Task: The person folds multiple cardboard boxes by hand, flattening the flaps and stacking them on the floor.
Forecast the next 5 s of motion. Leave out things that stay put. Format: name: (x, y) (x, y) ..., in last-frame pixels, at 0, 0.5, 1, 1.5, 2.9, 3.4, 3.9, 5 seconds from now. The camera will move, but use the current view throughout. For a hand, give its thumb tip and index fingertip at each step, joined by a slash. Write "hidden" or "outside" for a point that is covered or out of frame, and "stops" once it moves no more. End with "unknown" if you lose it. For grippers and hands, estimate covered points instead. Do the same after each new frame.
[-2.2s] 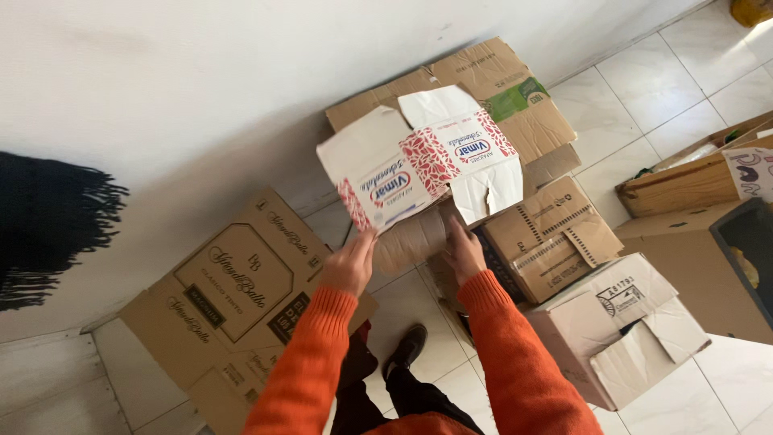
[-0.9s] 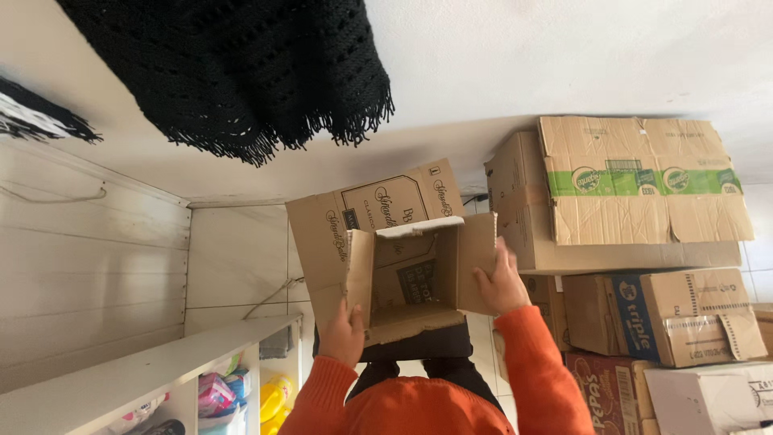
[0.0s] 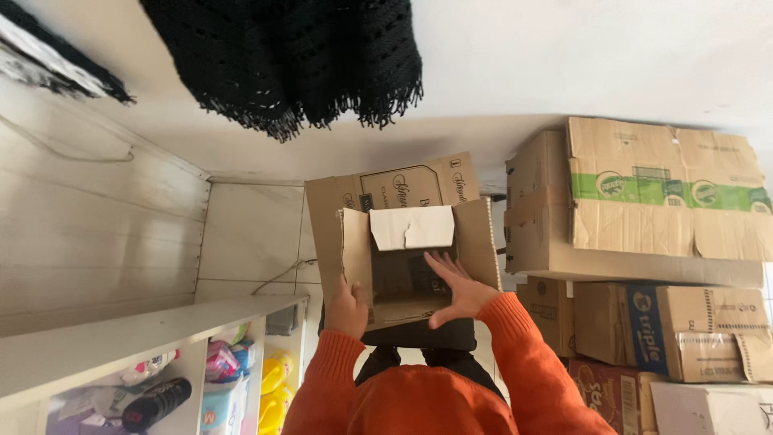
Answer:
white and red Vimar cardboard box: (413, 263) (421, 259) (424, 257) (423, 256) (411, 263) (412, 263) (411, 264) (424, 241)
left hand: (357, 285)/(345, 276) (367, 288)/(356, 274) (420, 274)/(411, 261) (429, 244)/(429, 227) (391, 287)/(409, 267) (393, 291)/(393, 269) (404, 272)/(391, 255) (365, 246)/(366, 246)
right hand: (424, 331)/(420, 255) (420, 286)/(437, 218) (438, 272)/(429, 262) (445, 266)/(440, 239) (413, 295)/(408, 273) (402, 294)/(396, 263) (416, 301)/(425, 296) (485, 255)/(468, 262)

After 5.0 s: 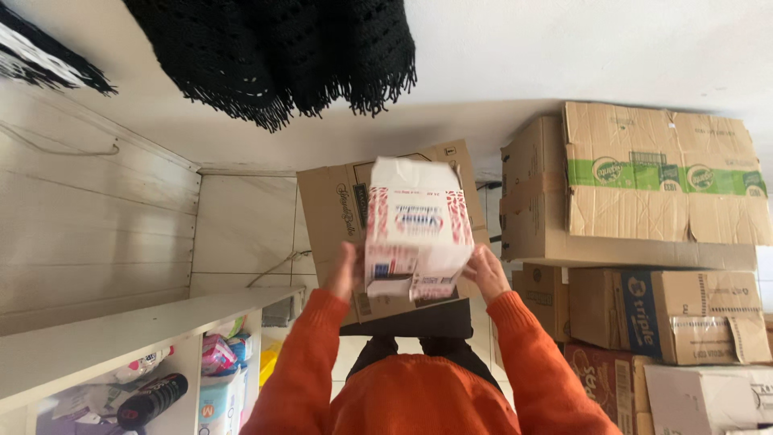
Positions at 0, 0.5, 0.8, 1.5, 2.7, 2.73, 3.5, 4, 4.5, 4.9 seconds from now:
white and red Vimar cardboard box: (417, 232) (411, 245) (417, 251) (416, 255) (413, 255) (413, 255) (410, 254) (411, 258) stops
left hand: (356, 239)/(358, 238) (399, 288)/(361, 255) (400, 289)/(382, 254) (390, 276)/(384, 257) (416, 234)/(414, 228) (416, 231)/(413, 228) (414, 231)/(410, 232) (402, 266)/(413, 250) (386, 278)/(415, 263) (402, 265)/(392, 251)
right hand: (478, 245)/(461, 252) (450, 259)/(452, 260) (453, 264)/(472, 225) (415, 285)/(415, 254) (432, 276)/(429, 255) (430, 277)/(428, 257) (412, 289)/(424, 242) (409, 292)/(423, 246) (414, 293)/(413, 270) (406, 295)/(411, 279)

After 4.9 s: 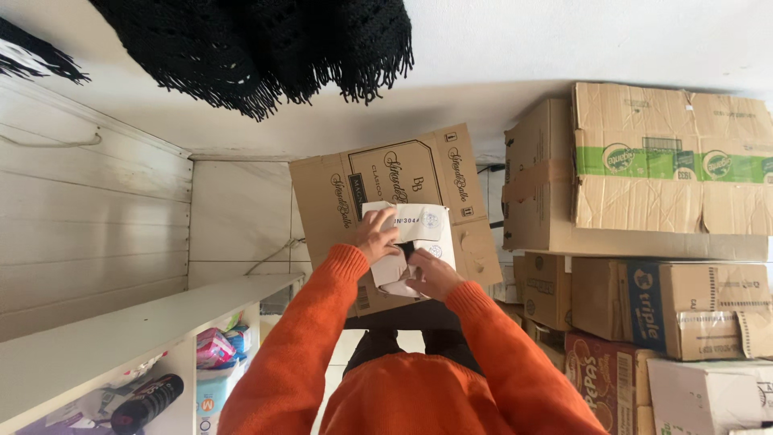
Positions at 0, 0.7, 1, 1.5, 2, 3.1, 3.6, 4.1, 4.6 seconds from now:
white and red Vimar cardboard box: (408, 248) (409, 251) (414, 252) (448, 254) (599, 280) (721, 312) (743, 324) stops
left hand: (399, 252)/(389, 238) (401, 278)/(382, 260) (402, 272)/(362, 241) (398, 226)/(400, 227) (588, 291)/(591, 252) (736, 285)/(732, 266) (763, 290)/(742, 258) (578, 254)/(561, 236) (377, 258)/(374, 258)
right hand: (404, 282)/(409, 265) (424, 290)/(410, 269) (431, 252)/(445, 237) (521, 258)/(501, 260) (651, 351)/(664, 323) (746, 355)/outside (764, 350)/outside (553, 279)/(566, 257) (487, 257)/(501, 243)

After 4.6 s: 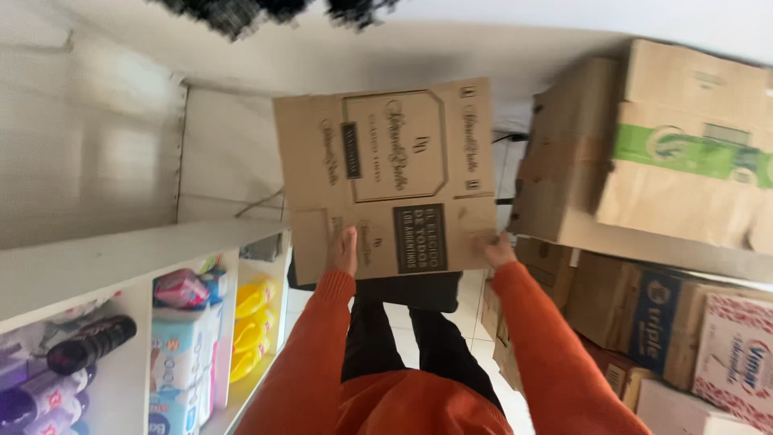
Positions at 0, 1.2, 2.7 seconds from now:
flattened brown wine box with black print: (389, 179) (342, 175) (419, 113)
left hand: (353, 224)/(353, 222) (297, 208)/(275, 195) (419, 218)/(423, 213)
right hand: (478, 238)/(497, 224) (425, 204)/(403, 205) (447, 214)/(437, 209)

